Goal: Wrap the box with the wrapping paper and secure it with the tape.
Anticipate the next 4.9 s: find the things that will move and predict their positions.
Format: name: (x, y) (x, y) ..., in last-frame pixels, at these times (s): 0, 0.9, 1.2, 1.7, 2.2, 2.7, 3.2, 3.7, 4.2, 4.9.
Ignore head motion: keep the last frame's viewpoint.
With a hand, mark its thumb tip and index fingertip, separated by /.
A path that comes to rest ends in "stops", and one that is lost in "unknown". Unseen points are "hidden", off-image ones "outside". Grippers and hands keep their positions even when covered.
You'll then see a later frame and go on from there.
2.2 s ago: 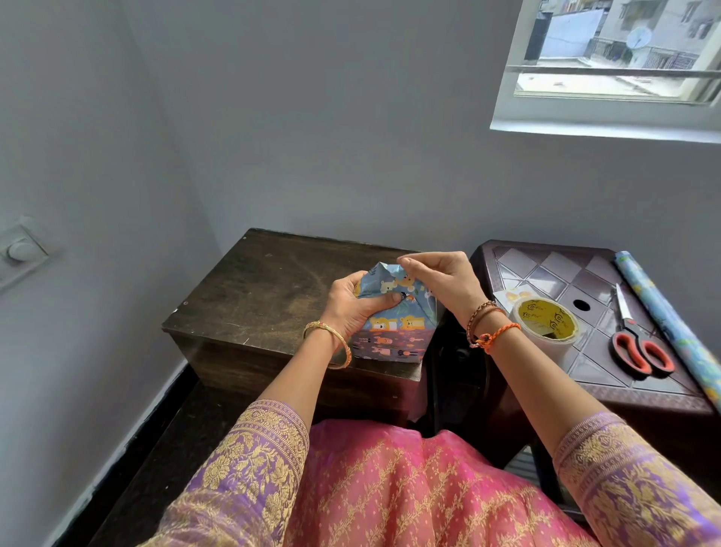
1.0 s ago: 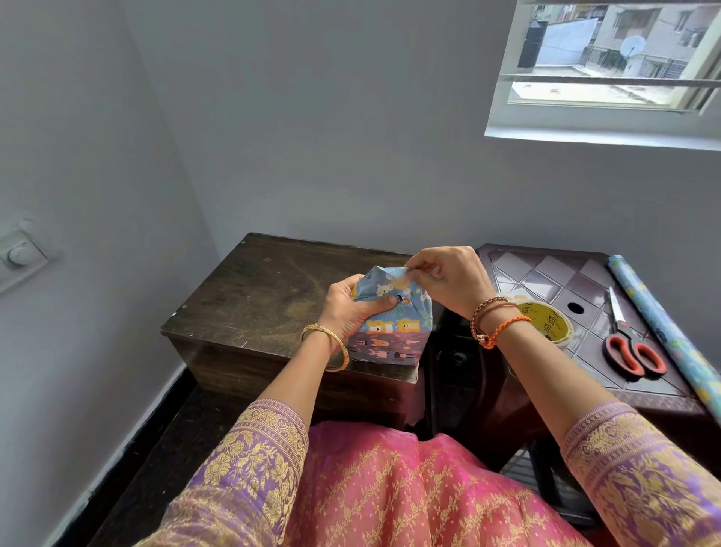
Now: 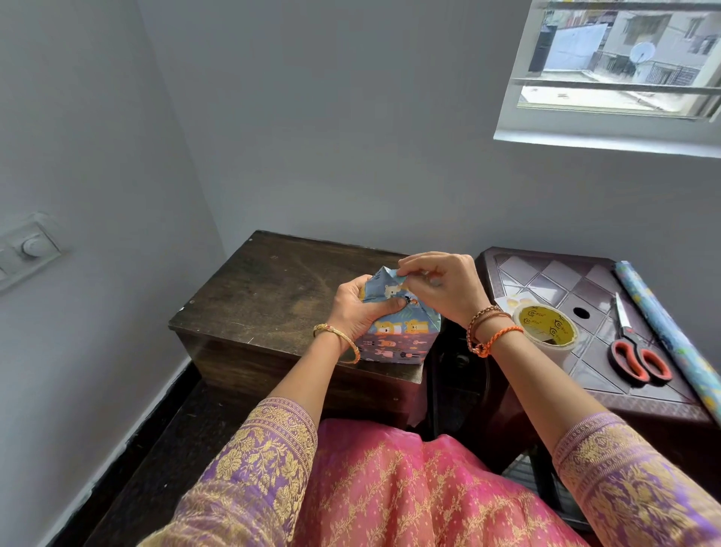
left hand: (403, 302)/(394, 288) (403, 300)/(393, 287) (402, 298)/(393, 286) (400, 302)/(390, 293) (398, 295)/(395, 288) (406, 327)/(399, 284) (403, 322)/(398, 286) (398, 308)/(394, 282) (401, 301)/(393, 289) (401, 305)/(396, 308)
right hand: (411, 275)/(400, 273) (405, 270)/(398, 267) (394, 282)/(396, 272) (399, 286)/(403, 296) (401, 288)/(402, 298) (398, 285)/(402, 295) (397, 298)/(401, 301) (402, 300)/(395, 279) (405, 297)/(410, 288) (417, 318)/(414, 285)

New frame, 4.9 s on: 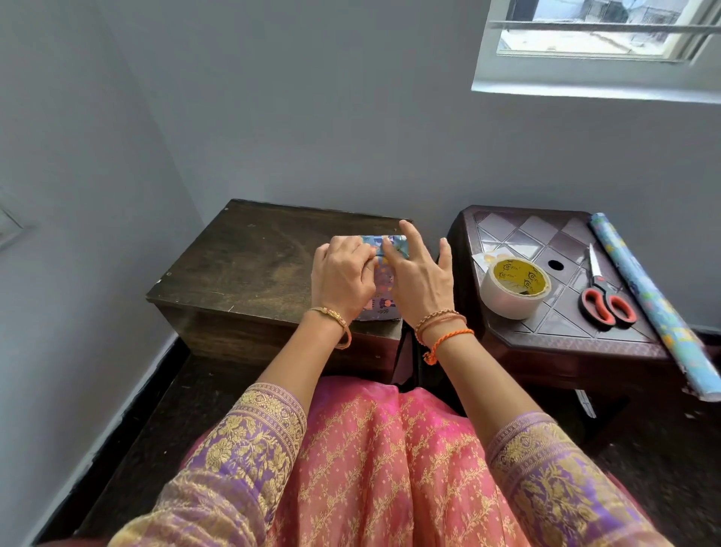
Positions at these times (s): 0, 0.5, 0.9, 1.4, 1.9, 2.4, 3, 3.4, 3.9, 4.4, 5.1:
left hand: (375, 262)/(371, 266) (382, 249)/(373, 237) (375, 248)/(369, 231) (377, 247)/(367, 230) (379, 248)/(367, 228) (380, 246)/(367, 225) (379, 246)/(367, 227) (379, 246)/(366, 229) (380, 245)/(367, 231) (381, 244)/(366, 230) (382, 246)/(368, 236)
right hand: (392, 275)/(388, 242) (460, 293)/(461, 264) (504, 295)/(502, 282) (512, 282)/(519, 274) (535, 312)/(534, 301) (550, 288)/(539, 292) (501, 282)/(500, 284) (494, 286)/(500, 285) (496, 300)/(498, 302) (496, 308)/(496, 312) (503, 294)/(502, 304)

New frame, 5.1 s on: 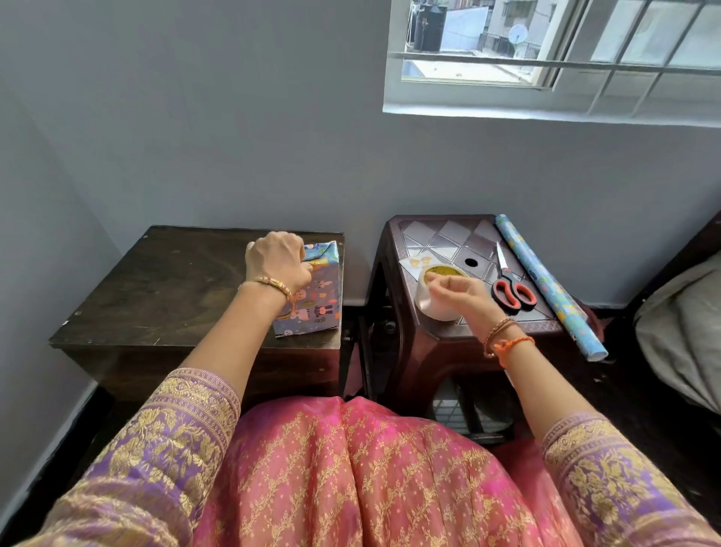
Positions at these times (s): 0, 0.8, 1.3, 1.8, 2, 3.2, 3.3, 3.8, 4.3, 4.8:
left hand: (311, 260)/(297, 252) (294, 274)/(286, 255) (289, 255)/(290, 262) (306, 272)/(290, 262) (305, 271)/(291, 268) (300, 244)/(302, 244) (310, 249)/(303, 248) (309, 250)/(304, 249) (297, 264)/(300, 251) (335, 304)/(298, 276)
right hand: (426, 293)/(425, 301) (308, 256)/(317, 271) (303, 253)/(305, 261) (301, 250)/(305, 254) (297, 249)/(302, 249) (304, 279)/(310, 250) (302, 280)/(310, 250) (309, 277)/(307, 248) (320, 294)/(315, 257) (309, 322)/(327, 282)

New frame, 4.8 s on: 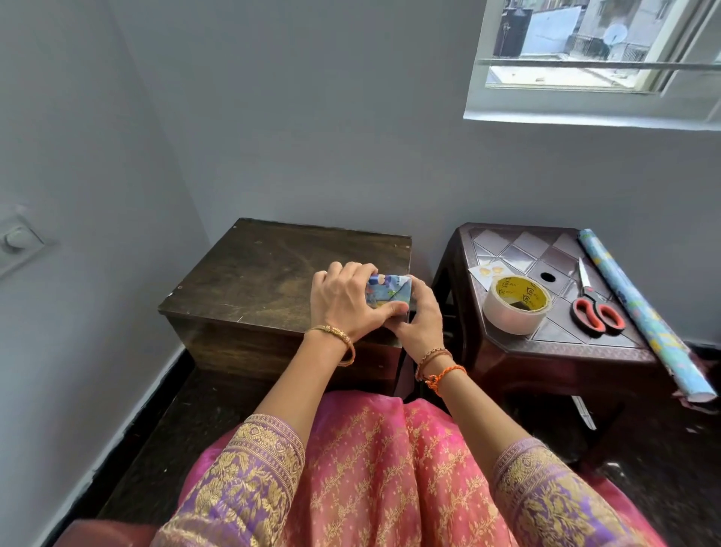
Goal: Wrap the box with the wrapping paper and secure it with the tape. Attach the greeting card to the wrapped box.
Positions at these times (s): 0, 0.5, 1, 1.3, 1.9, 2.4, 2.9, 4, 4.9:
box in blue animal-print wrapping paper: (383, 295) (375, 303) (360, 300) (364, 314) (362, 297) (351, 280) stops
clear tape roll with yellow core: (517, 303) (517, 303) (517, 303) (517, 303) (517, 303) (517, 303) (517, 303) (520, 301) (538, 321)
left hand: (406, 302)/(371, 272) (373, 340)/(354, 312) (340, 325)/(315, 306) (331, 304)/(317, 304) (316, 279)/(321, 284) (335, 273)/(314, 267) (321, 273)/(297, 269) (479, 319)/(452, 301) (470, 331)/(462, 314)
right hand: (377, 317)/(397, 281) (369, 357)/(379, 313) (392, 315)/(410, 296) (398, 310)/(394, 310) (394, 282)/(398, 279) (365, 284)/(378, 266) (379, 274)/(400, 269) (506, 305)/(512, 308) (536, 336)/(538, 328)

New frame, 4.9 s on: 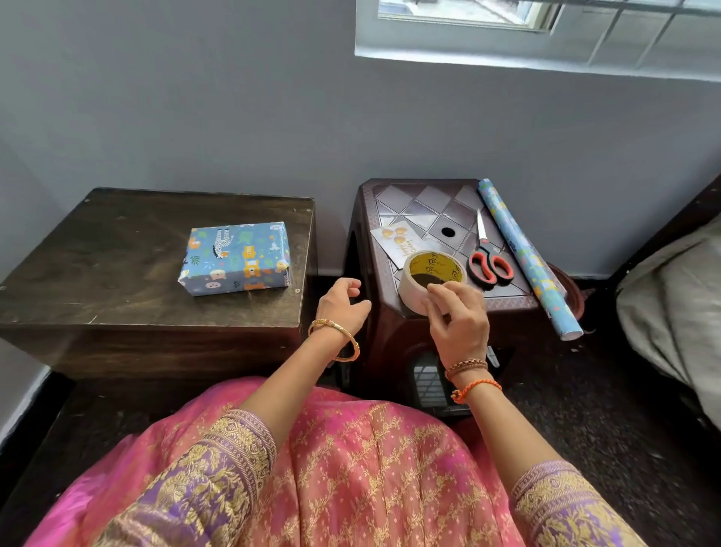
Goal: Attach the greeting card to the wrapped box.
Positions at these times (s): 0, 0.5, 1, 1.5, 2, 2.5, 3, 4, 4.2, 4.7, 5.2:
clear tape roll with yellow core: (433, 281) (431, 281) (429, 281) (426, 277) (462, 282) stops
white greeting card with gold balloons: (400, 240) (400, 240) (400, 240) (400, 240) (400, 240) (400, 240) (392, 246) (285, 303) (289, 311) (274, 304) (273, 301)
small piece of clear tape: hidden hidden hidden (428, 374) (408, 250) (392, 249) (377, 254) (340, 266) (323, 266) (287, 301) (277, 306)
left hand: (366, 300)/(359, 282) (374, 300)/(370, 281) (401, 314)/(420, 273) (390, 312)/(424, 269) (360, 299)/(355, 264) (349, 266)/(351, 256) (378, 241)/(363, 244) (244, 281)/(260, 304) (262, 289)/(268, 311) (246, 308)/(243, 308) (245, 303)/(227, 296)
right hand: (430, 298)/(432, 288) (446, 297)/(447, 282) (448, 294)/(447, 299) (428, 375)/(425, 376) (404, 269)/(415, 225) (368, 261)/(390, 241) (388, 268)/(410, 240) (308, 314)/(342, 274) (304, 323)/(328, 271) (266, 349)/(292, 302) (260, 358)/(283, 307)

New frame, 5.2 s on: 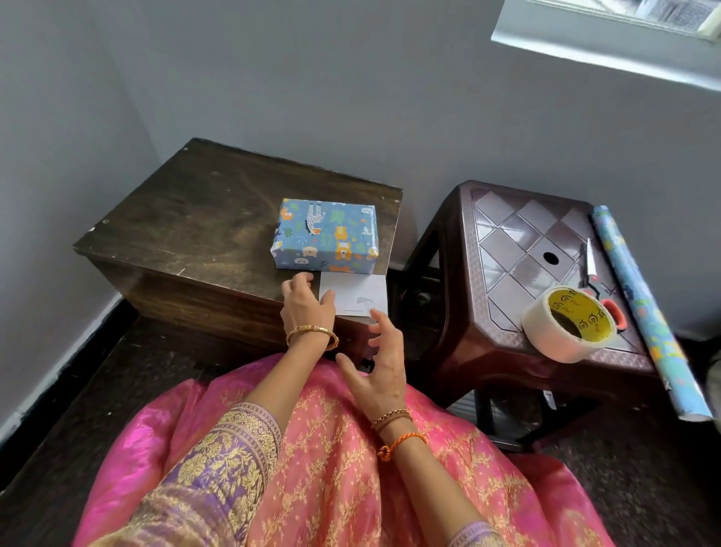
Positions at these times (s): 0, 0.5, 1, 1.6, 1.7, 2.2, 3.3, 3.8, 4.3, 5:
small piece of clear tape: (366, 303) (366, 332) (359, 337) (350, 335) (345, 332) (339, 331) (358, 348) (361, 347) (362, 322) (360, 291)
left hand: (327, 289)/(309, 277) (324, 320)/(337, 316) (347, 345)/(344, 343) (341, 339)/(341, 342) (340, 340)/(340, 340) (335, 340)/(336, 338) (345, 342)/(349, 347) (342, 338)/(345, 342) (357, 319)/(353, 324) (350, 282)/(345, 286)
right hand: (338, 353)/(372, 306) (369, 363)/(373, 337) (371, 370)/(367, 342) (361, 376)/(354, 335) (355, 377)/(346, 331) (350, 382)/(341, 327) (367, 346)/(354, 349) (371, 346)/(365, 353) (365, 320)/(361, 329) (363, 285)/(364, 293)

